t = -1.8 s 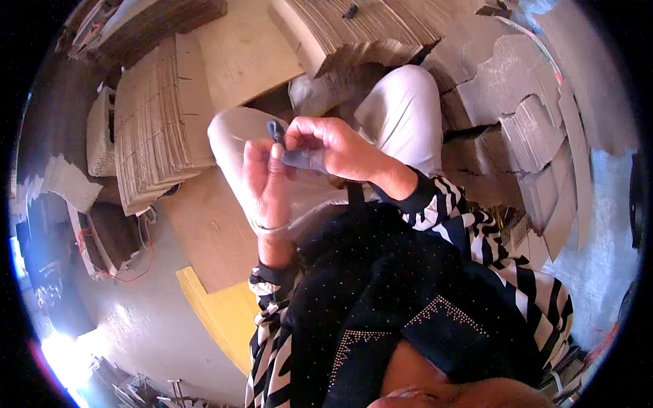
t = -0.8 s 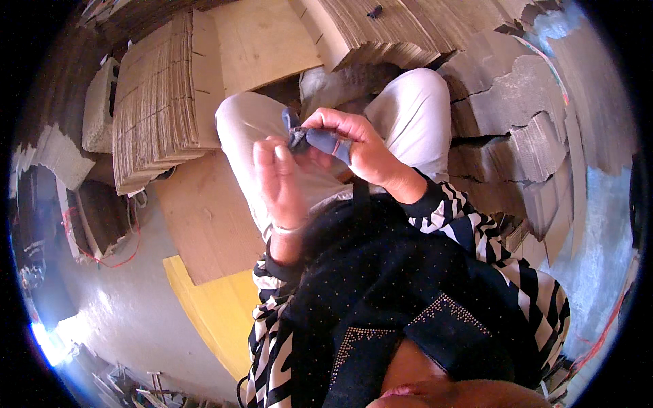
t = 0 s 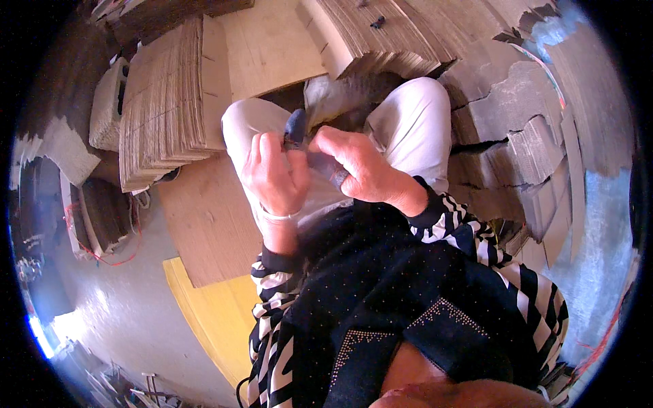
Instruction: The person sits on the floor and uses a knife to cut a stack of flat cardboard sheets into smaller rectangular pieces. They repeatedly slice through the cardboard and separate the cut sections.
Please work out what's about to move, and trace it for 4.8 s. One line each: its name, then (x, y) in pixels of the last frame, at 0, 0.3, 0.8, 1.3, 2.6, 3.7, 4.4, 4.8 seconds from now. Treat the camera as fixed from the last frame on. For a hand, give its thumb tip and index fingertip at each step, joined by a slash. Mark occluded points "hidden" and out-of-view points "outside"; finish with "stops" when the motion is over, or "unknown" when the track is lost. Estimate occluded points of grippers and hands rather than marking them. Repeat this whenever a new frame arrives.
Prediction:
left hand: (288, 144)/(283, 144) (300, 143)/(305, 130) (303, 144)/(296, 133) (311, 149)/(305, 142) (318, 125)/(320, 113) (339, 125)/(332, 114) (335, 99)/(344, 71) (358, 34)/(364, 28)
right hand: (327, 167)/(317, 152) (323, 172)/(312, 155) (337, 143)/(330, 128) (337, 143)/(333, 137) (340, 160)/(329, 148) (363, 85)/(318, 91) (381, 67)/(362, 65) (422, 45)/(407, 42)

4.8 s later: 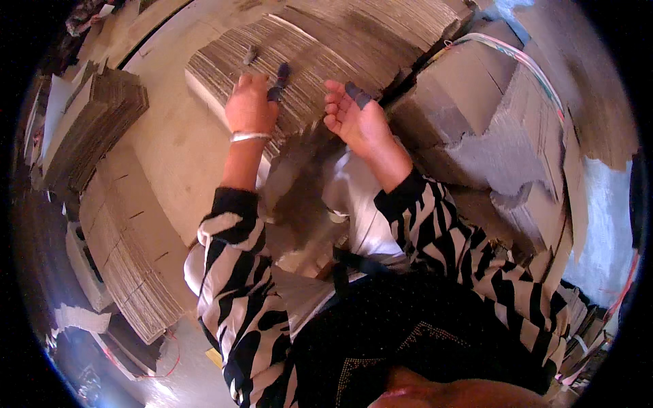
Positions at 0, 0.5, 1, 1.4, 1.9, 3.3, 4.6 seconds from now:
dark blue finger sleeve: (283, 74) (269, 150) (288, 282) (271, 286) (274, 295) (267, 305) (275, 303)
left hand: (264, 97)/(267, 86) (255, 172)/(258, 164) (289, 282)/(285, 267) (280, 294)/(279, 282) (280, 296)/(283, 287) (298, 300)/(290, 297) (294, 307)/(283, 303)
right hand: (349, 83)/(329, 85) (291, 135)/(276, 121) (280, 256)/(255, 251) (290, 272)/(274, 262) (304, 287)/(286, 287) (321, 321)/(283, 294) (322, 290)/(289, 290)

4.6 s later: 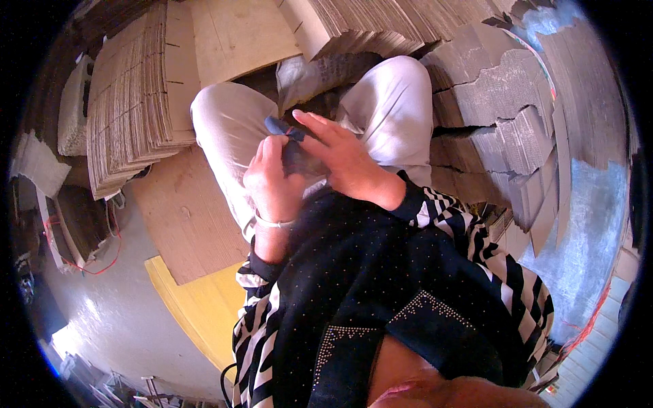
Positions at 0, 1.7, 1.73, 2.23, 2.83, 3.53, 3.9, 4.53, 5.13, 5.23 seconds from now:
dark blue finger sleeve: (284, 129) (296, 121) (295, 123) (291, 129) (282, 105) (382, 27) (367, 32) (296, 81) (294, 114) (292, 114)
left hand: (292, 162)/(287, 143) (280, 166)/(281, 144) (283, 165)/(284, 142) (307, 161)/(305, 147) (298, 136)/(316, 115) (314, 14)/(320, 13) outside (266, 129)/(281, 133) (276, 153)/(283, 147) (272, 151)/(274, 141)
right hand: (325, 161)/(296, 138) (319, 160)/(298, 130) (318, 161)/(300, 134) (308, 165)/(286, 133) (317, 137)/(302, 164) (396, 35)/(377, 29) (378, 35)/(361, 34) (321, 106)/(290, 90) (319, 142)/(300, 132) (318, 145)/(298, 132)

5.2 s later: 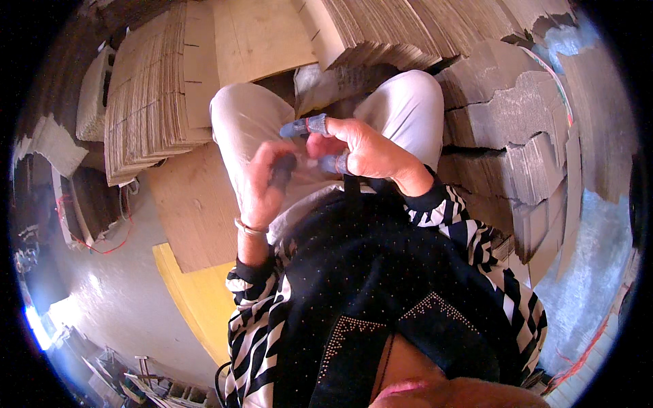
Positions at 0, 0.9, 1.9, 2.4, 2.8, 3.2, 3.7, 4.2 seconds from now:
dark blue finger sleeve: (304, 126) (299, 142) (292, 143) (280, 137) (291, 130) (303, 124) (305, 121) (297, 148)
gray finger sleeve: hidden (283, 162) (274, 169) (270, 172) (282, 155) (292, 144) (305, 182) (296, 203)
left hand: (283, 160)/(286, 151) (283, 184)/(291, 174) (289, 192)/(285, 183) (274, 202)/(281, 178) (284, 192)/(285, 163) (312, 180)/(297, 143) (278, 173)/(299, 172) (269, 182)/(301, 192)
right hand: (328, 158)/(308, 144) (313, 178)/(291, 149) (310, 175)/(286, 153) (286, 169)/(273, 148) (297, 155)/(283, 137) (305, 154)/(298, 132) (316, 148)/(298, 133) (305, 181)/(288, 155)

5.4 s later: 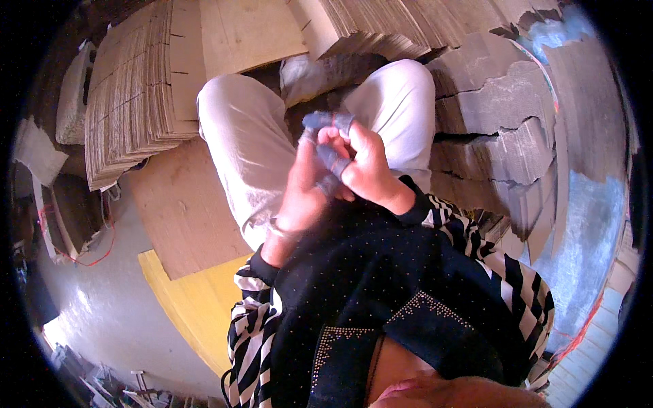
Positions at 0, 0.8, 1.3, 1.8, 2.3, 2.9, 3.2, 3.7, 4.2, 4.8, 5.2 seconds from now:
dark blue finger sleeve: (326, 121) (318, 48) (212, 52) (176, 84) outside (334, 9) outside outside outside (379, 16) (372, 11)
bundle of cardboard strips: (329, 20) (329, 20) (329, 20) (329, 20) (329, 20) outside outside outside outside stops
left hand: (337, 175)/(317, 121) (250, 169)/(253, 147) (166, 174)/(182, 160) (163, 193)/(165, 176) (195, 205)/(205, 198) (204, 204)/(210, 198) (205, 205)/(209, 198) (211, 199)/(217, 194) (213, 192)/(219, 187) (203, 204)/(209, 195) (206, 206)/(200, 199)
right hand: (326, 149)/(323, 129) (328, 54)/(314, 52) (220, 64)/(212, 52) (178, 110)/(176, 91) (326, 13)/(357, 2) (323, 42)/(343, 18) outside unknown

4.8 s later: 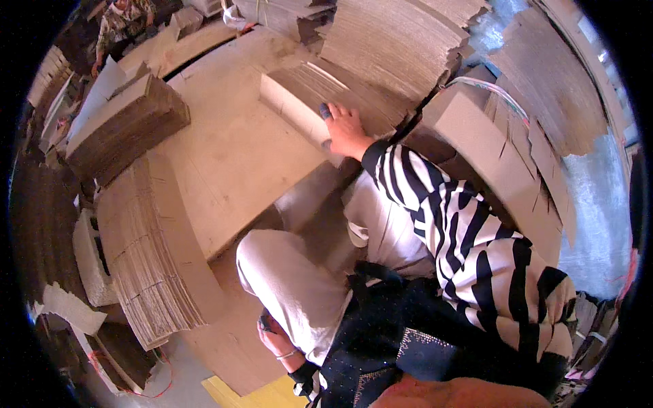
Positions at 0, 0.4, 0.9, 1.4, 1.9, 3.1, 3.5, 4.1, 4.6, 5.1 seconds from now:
dark blue finger sleeve: (325, 111) (318, 109) (311, 110) (309, 111) (308, 111) (257, 140) (261, 142) (273, 140) (255, 152) (257, 151)
wide slotted cardboard sheet: (497, 173) (497, 173) (497, 173) (535, 164) (497, 109) hidden hidden hidden hidden hidden
slotted cardboard strip: (298, 117) (295, 113) (289, 108) (278, 96) (284, 104) (214, 143) (228, 146) (245, 150) (219, 158) (228, 155)
slotted cardboard strip: (184, 230) hidden hidden hidden hidden (238, 188) (257, 178) (280, 176) (270, 182) (274, 175)
slotted cardboard strip: hidden hidden hidden hidden hidden (187, 214) (187, 214) (187, 214) (204, 206) (237, 187)
left hand: (262, 320)/(264, 311) (268, 322)/(261, 318) (419, 152)/(449, 136) (472, 139)/(482, 105) (375, 198)/(396, 167) (226, 184)/(225, 185) (242, 175)/(243, 179) (189, 188)/(172, 183) (199, 200)/(197, 198) (220, 179)/(220, 179)
right hand: (327, 138)/(327, 112) (325, 136)/(323, 117) (317, 133)/(317, 116) (315, 137)/(315, 118) (311, 126)/(306, 117) (282, 153)/(267, 145) (288, 151)/(274, 147) (298, 154)/(285, 147) (278, 159)/(266, 157) (286, 162)/(269, 153)

